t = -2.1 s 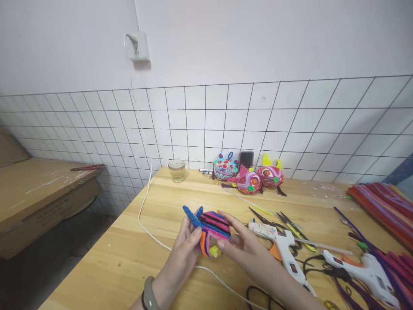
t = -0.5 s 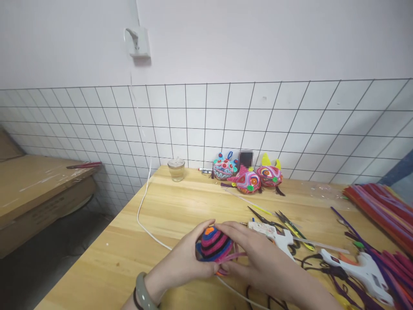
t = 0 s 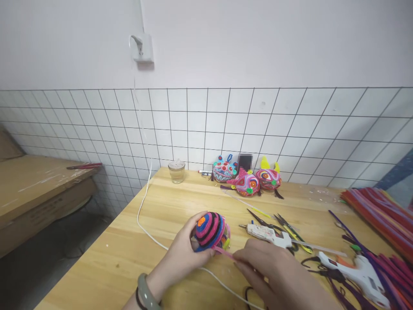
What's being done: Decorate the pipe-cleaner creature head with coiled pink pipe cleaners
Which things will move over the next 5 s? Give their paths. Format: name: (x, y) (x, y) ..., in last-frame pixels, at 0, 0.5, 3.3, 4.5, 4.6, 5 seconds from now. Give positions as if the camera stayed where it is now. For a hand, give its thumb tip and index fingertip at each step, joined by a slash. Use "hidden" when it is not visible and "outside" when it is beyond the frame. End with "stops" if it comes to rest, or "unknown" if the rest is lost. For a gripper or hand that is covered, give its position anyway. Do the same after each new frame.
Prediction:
striped pipe-cleaner creature head: (210, 233) (214, 234) (218, 246) (220, 249) stops
pink pipe cleaner: (226, 253) (245, 265) (245, 226) (240, 224) stops
white hot glue gun: (274, 238) (274, 238) hidden hidden (279, 270) (282, 269)
left hand: (220, 250)/(213, 215) (212, 252)/(209, 214) (221, 250)/(220, 228) (222, 246)/(221, 233) stops
right hand: (238, 261)/(235, 272) (287, 260)/(289, 292) unknown

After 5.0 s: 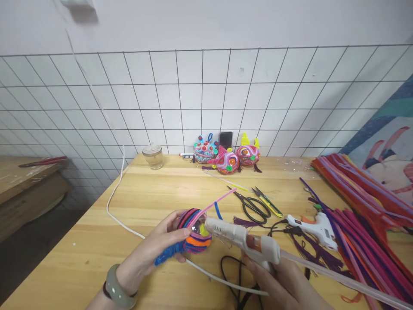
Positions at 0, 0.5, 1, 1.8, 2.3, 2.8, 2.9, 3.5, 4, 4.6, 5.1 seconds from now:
striped pipe-cleaner creature head: (194, 231) (195, 229) (189, 225) (185, 224) (185, 224) (185, 224) (185, 224) (187, 232) stops
pink pipe cleaner: (212, 205) (209, 203) (205, 199) (216, 213) (215, 211) (215, 211) (216, 211) (211, 217) (208, 220) (199, 216) (200, 214)
white hot glue gun: (248, 242) (257, 230) (248, 218) (244, 219) stops
left hand: (193, 228)/(196, 215) (190, 226)/(195, 212) (186, 225)/(188, 208) (187, 236)/(185, 207) (187, 238)/(185, 206) (187, 239)/(186, 205) (184, 232)/(187, 205) (189, 228)/(192, 210) (191, 230)/(191, 215) (185, 232)/(188, 215) (185, 231)/(188, 215)
right hand: (247, 265)/(238, 240) (255, 245)/(247, 254) (248, 225)/(259, 237) (200, 219)/(199, 222) (198, 215)/(201, 220) (197, 215)/(202, 220) (198, 216)/(201, 220) (195, 222)/(196, 227) (192, 227)/(191, 232) (197, 209)/(196, 230) (195, 215)/(194, 228)

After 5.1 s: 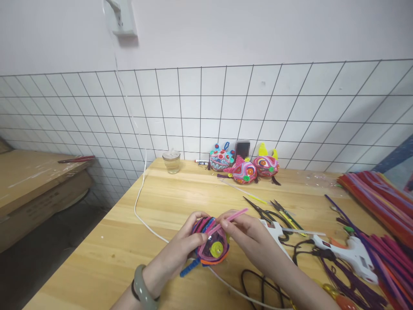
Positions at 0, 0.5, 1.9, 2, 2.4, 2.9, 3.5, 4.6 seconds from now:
pink pipe cleaner: (225, 221) (228, 224) (232, 227) stops
left hand: (208, 237)/(210, 221) (207, 234)/(208, 220) (208, 232)/(207, 215) (208, 232)/(207, 214) (209, 234)/(207, 213) (205, 234)/(203, 205) (204, 232)/(200, 202) (204, 231)/(204, 206)
right hand: (220, 221)/(218, 234) (218, 226)/(219, 237) (218, 225)/(224, 236) (218, 225)/(224, 236) (219, 227)/(226, 236) (219, 227)/(215, 215) (218, 227)/(210, 212) (217, 224)/(214, 218)

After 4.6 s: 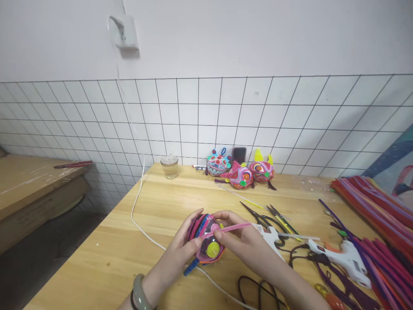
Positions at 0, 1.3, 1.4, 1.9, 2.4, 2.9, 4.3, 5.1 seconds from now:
striped pipe-cleaner creature head: (206, 239) (207, 238) (206, 238) (209, 240) (209, 240) (205, 237) (207, 243) (207, 248)
pink pipe cleaner: (227, 229) (227, 228) (226, 229) (226, 224) (219, 220) (227, 232) (224, 228) (223, 232)
left hand: (200, 236)/(201, 211) (202, 237)/(203, 213) (202, 236)/(202, 213) (203, 233)/(206, 216) (205, 237)/(207, 217) (203, 233)/(204, 215) (205, 235)/(209, 222) (203, 238)/(207, 220)
right hand: (213, 229)/(210, 223) (214, 230)/(211, 222) (214, 230)/(211, 222) (218, 227)/(216, 231) (217, 228)/(214, 229) (215, 234)/(213, 241) (217, 232)/(222, 236) (213, 236)/(221, 238)

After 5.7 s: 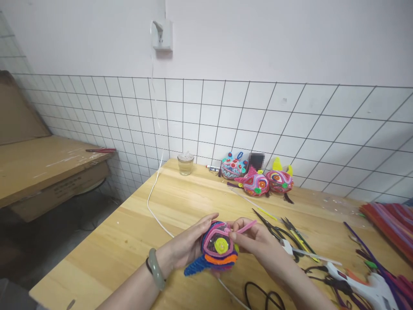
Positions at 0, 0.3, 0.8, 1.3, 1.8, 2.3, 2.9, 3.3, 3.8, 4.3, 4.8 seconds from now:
striped pipe-cleaner creature head: (219, 245) (219, 247) (222, 248) (227, 261) (232, 247) (231, 241) (235, 242) (231, 243) (224, 241) stops
pink pipe cleaner: (239, 232) (238, 232) (241, 234) (245, 240) (246, 236) (243, 231) (244, 230) (239, 227) (230, 225) (240, 230) (243, 235)
left hand: (210, 220)/(220, 216) (218, 232)/(223, 219) (214, 226)/(225, 219) (224, 254)/(227, 223) (231, 258)/(225, 216) (231, 252)/(220, 210) (228, 253)/(227, 215) (226, 245)/(225, 216) (223, 237)/(222, 218) (227, 239)/(224, 218) (227, 241)/(224, 217)
right hand: (229, 233)/(235, 238) (227, 234)/(236, 240) (232, 235)/(239, 240) (237, 246)/(245, 245) (240, 244)/(247, 242) (240, 238)/(233, 219) (241, 236)/(224, 218) (234, 236)/(222, 225) (240, 227)/(225, 219) (234, 234)/(229, 238) (236, 239)/(236, 245)

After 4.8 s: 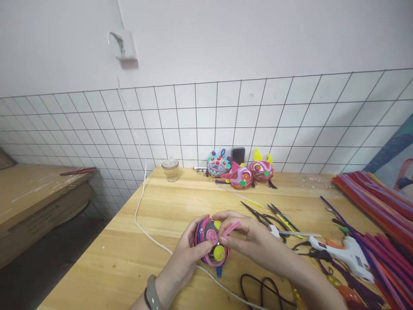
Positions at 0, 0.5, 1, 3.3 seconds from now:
striped pipe-cleaner creature head: (212, 241) (213, 242) (212, 242) (196, 222)
pink pipe cleaner: (226, 232) (222, 226) (220, 225) (207, 262)
white hot glue gun: (274, 232) (274, 232) (274, 232) (264, 235)
left hand: (212, 242)/(210, 218) (214, 243)/(210, 218) (214, 242)/(211, 218) (199, 237)/(184, 202)
right hand: (219, 238)/(220, 244) (218, 231)/(212, 231) (216, 232)/(216, 234) (269, 248)/(288, 257)

